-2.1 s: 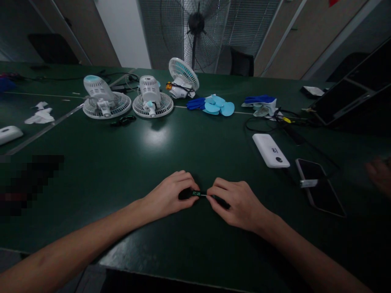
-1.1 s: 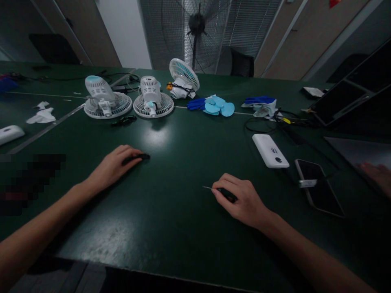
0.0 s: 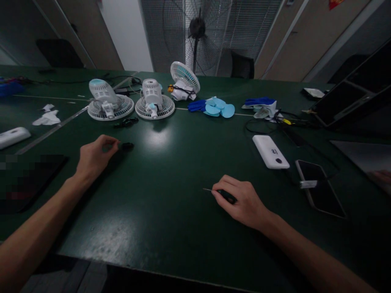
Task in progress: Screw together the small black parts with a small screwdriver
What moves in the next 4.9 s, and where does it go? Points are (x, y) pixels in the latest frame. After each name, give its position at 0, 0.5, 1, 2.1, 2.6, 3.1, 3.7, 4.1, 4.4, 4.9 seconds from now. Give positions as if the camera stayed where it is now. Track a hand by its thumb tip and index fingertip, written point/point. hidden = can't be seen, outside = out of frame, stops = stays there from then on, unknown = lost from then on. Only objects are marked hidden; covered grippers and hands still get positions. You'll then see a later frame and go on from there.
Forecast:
small black-handled screwdriver: (224, 194) (223, 194) (223, 194) (223, 196) (223, 196) (223, 195) (231, 197) (229, 195) (229, 193) (229, 190)
small black part with green insert: (123, 147) (123, 147) (123, 148) (123, 147) (121, 147) (138, 155) (200, 190) (199, 190) (199, 191) (196, 189)
left hand: (117, 147)/(116, 142) (126, 148)/(127, 143) (128, 146)/(128, 144) (127, 149)/(130, 145) (129, 148)/(125, 139) (146, 159)/(145, 154) (206, 198)/(207, 191) (206, 197)/(206, 192) (206, 197)/(207, 192) (198, 195)/(202, 189)
right hand: (216, 194)/(212, 193) (216, 194)/(212, 194) (216, 194)/(212, 194) (215, 195)/(212, 195) (216, 195)/(212, 195) (216, 195)/(212, 195) (225, 197)/(223, 198) (224, 195)/(222, 196) (221, 193)/(218, 194) (222, 190)/(218, 190)

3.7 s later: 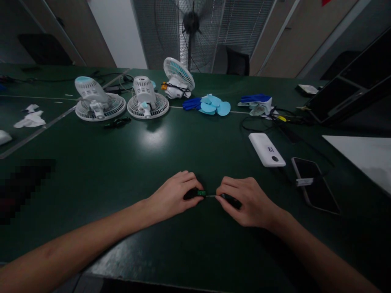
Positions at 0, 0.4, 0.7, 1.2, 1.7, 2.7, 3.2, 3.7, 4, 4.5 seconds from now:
small black-handled screwdriver: (227, 199) (225, 197) (225, 194) stops
small black part with green insert: (195, 193) (195, 193) (194, 194) (191, 192) (115, 152) stops
left hand: (202, 200)/(203, 193) (202, 199)/(202, 193) (202, 200)/(203, 194) (194, 197)/(198, 191) (123, 156)/(125, 151) (109, 155)/(108, 145) (115, 151)/(115, 143) stops
right hand: (221, 199)/(219, 199) (220, 197)/(219, 197) (217, 195)/(214, 196) (218, 191)/(214, 192) stops

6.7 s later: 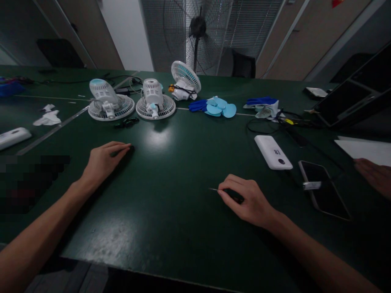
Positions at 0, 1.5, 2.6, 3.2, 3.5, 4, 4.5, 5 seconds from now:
small black part with green insert: (125, 150) hidden (124, 148) (125, 148) (124, 148) (124, 147) (184, 181) (197, 189)
left hand: (130, 151)/(131, 147) (127, 152)/(135, 143) (128, 148)/(128, 143) (131, 150)/(131, 144) (132, 150)/(129, 146) (131, 149)/(128, 141) (188, 184)/(192, 172) (203, 195)/(209, 179)

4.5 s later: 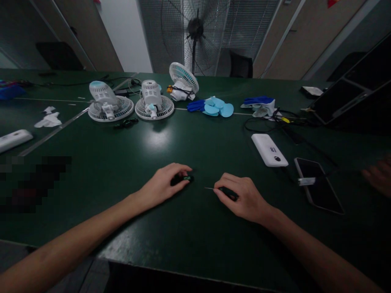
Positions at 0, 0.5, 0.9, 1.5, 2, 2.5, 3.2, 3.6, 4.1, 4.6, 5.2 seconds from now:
small black part with green insert: (183, 178) (195, 186) (194, 185) (196, 188) (122, 146) stops
left hand: (186, 182)/(190, 170) (201, 192)/(207, 176) (202, 193)/(207, 177) (198, 193)/(207, 181) (131, 150)/(129, 141) (119, 152)/(112, 153) (121, 147)/(122, 141) (125, 147)/(127, 143) (125, 147)/(125, 141) (125, 146)/(128, 143) (126, 148)/(124, 144)

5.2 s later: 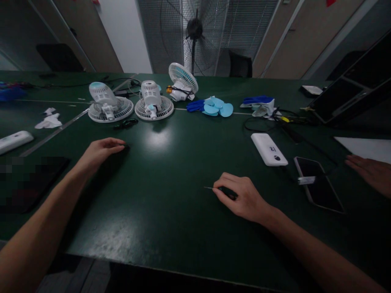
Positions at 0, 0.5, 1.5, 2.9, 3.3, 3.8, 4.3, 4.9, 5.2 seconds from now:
small black part with green insert: (121, 147) (142, 159) (202, 190) (196, 190) (135, 151) (128, 151) stops

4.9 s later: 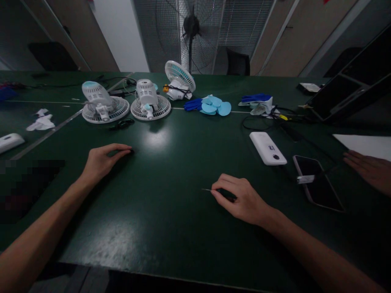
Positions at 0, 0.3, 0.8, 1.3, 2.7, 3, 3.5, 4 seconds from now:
small black part with green insert: (125, 152) (125, 152) (125, 152) (123, 151) (181, 180) (192, 188) (196, 193) (195, 195)
left hand: (132, 153)/(130, 148) (131, 153)/(131, 148) (129, 156)/(131, 149) (125, 155)/(128, 147) (186, 183)/(192, 171) (197, 194)/(205, 177) (200, 203)/(210, 185) (201, 203)/(211, 185)

